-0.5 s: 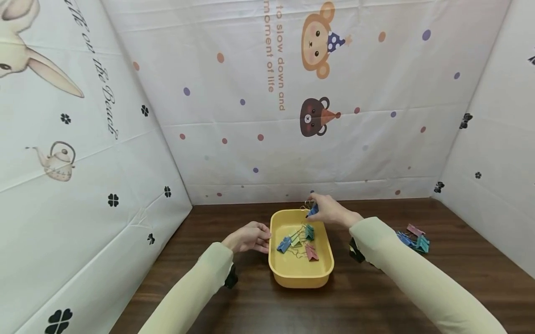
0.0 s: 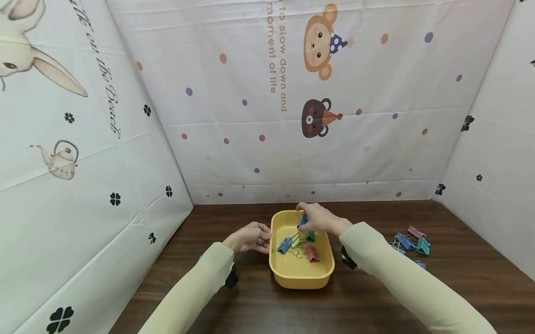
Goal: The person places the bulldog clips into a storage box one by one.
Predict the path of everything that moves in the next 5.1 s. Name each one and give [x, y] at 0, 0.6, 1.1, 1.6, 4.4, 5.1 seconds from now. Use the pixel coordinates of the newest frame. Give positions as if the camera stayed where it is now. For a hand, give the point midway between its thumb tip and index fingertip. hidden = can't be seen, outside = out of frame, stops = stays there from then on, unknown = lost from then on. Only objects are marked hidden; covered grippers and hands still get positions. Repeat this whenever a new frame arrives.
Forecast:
blue binder clip: [303, 221] [299, 225] [291, 237] stops
pink binder clip: [415, 232] [415, 232] [415, 232] hidden hidden [375, 207]
right hand: [299, 221] [293, 227] [313, 214] [358, 210] [415, 226] [378, 208]

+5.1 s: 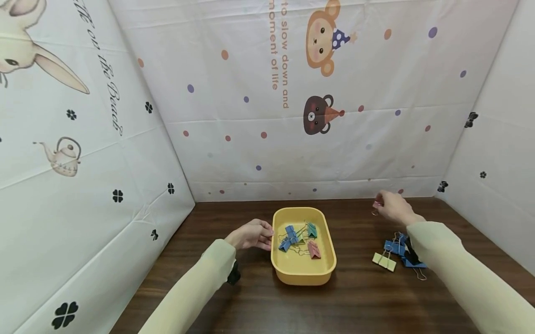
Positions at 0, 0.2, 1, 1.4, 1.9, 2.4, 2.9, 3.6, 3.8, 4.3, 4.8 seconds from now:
pink binder clip: [377, 204] [366, 203] [325, 213] [311, 221] [303, 234] [309, 242] stops
right hand: [380, 205] [367, 203] [325, 212] [311, 222] [302, 228] [337, 210] [381, 225] [401, 234] stops

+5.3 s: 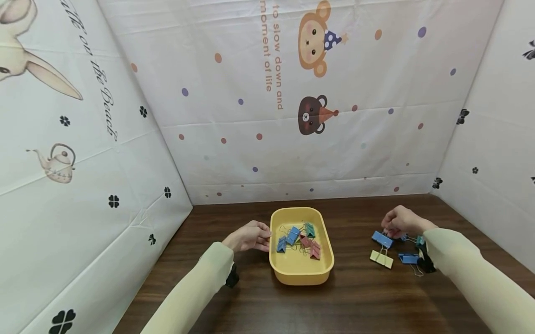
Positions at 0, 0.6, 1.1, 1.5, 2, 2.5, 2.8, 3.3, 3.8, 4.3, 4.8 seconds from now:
large blue binder clip: [382, 239] [369, 229] [355, 223] [340, 220] [322, 221] [307, 227] [299, 230] [289, 260] stops
right hand: [389, 230] [377, 222] [362, 215] [346, 210] [327, 210] [311, 216] [305, 219] [324, 213] [369, 223] [385, 247] [380, 243]

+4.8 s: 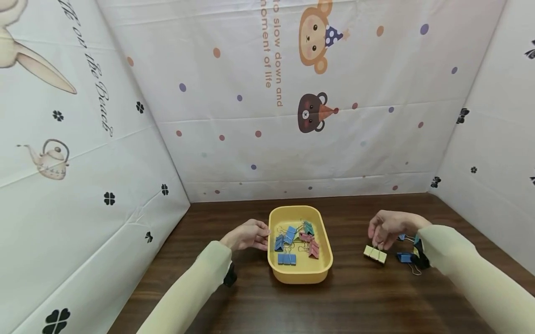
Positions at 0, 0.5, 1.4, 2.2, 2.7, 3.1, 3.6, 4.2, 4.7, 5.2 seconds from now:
large yellow binder clip: [375, 254] [359, 240] [336, 226] [315, 228] [303, 234] [298, 246] stops
blue binder clip: [402, 236] [402, 236] [402, 236] [402, 236] [402, 236] [402, 236] [402, 236] [402, 236] [402, 235] [392, 231]
right hand: [378, 242] [363, 228] [340, 214] [316, 215] [301, 221] [305, 219] [342, 205] [390, 211] [398, 227] [398, 229]

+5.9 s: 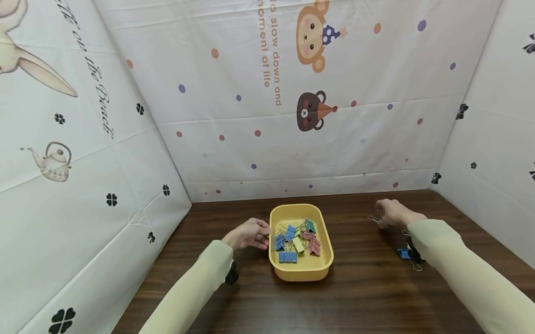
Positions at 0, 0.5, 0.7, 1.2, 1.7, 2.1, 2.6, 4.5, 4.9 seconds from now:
blue binder clip: [380, 223] [365, 213] [360, 210] [342, 205] [321, 205] [308, 213] [299, 230] stops
teal binder clip: [419, 234] [419, 234] [419, 234] [419, 234] [419, 234] [419, 234] [419, 234] [419, 234] [408, 236]
right hand: [382, 219] [365, 213] [359, 210] [341, 206] [318, 208] [304, 215] [325, 207] [412, 222] [408, 231]

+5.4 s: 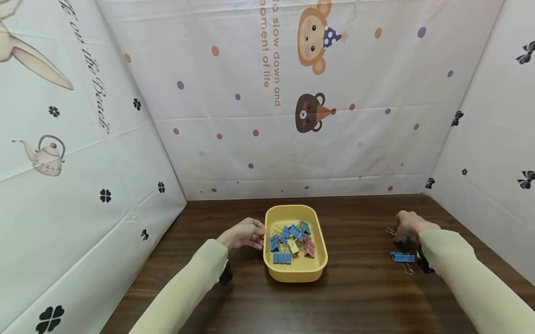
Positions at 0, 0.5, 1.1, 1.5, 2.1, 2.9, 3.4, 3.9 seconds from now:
teal binder clip: [403, 238] [392, 230] [374, 222] [361, 218] [336, 210] [308, 208] [309, 227] [309, 227]
right hand: [402, 236] [389, 226] [371, 218] [358, 213] [335, 209] [305, 212] [303, 212] [343, 215]

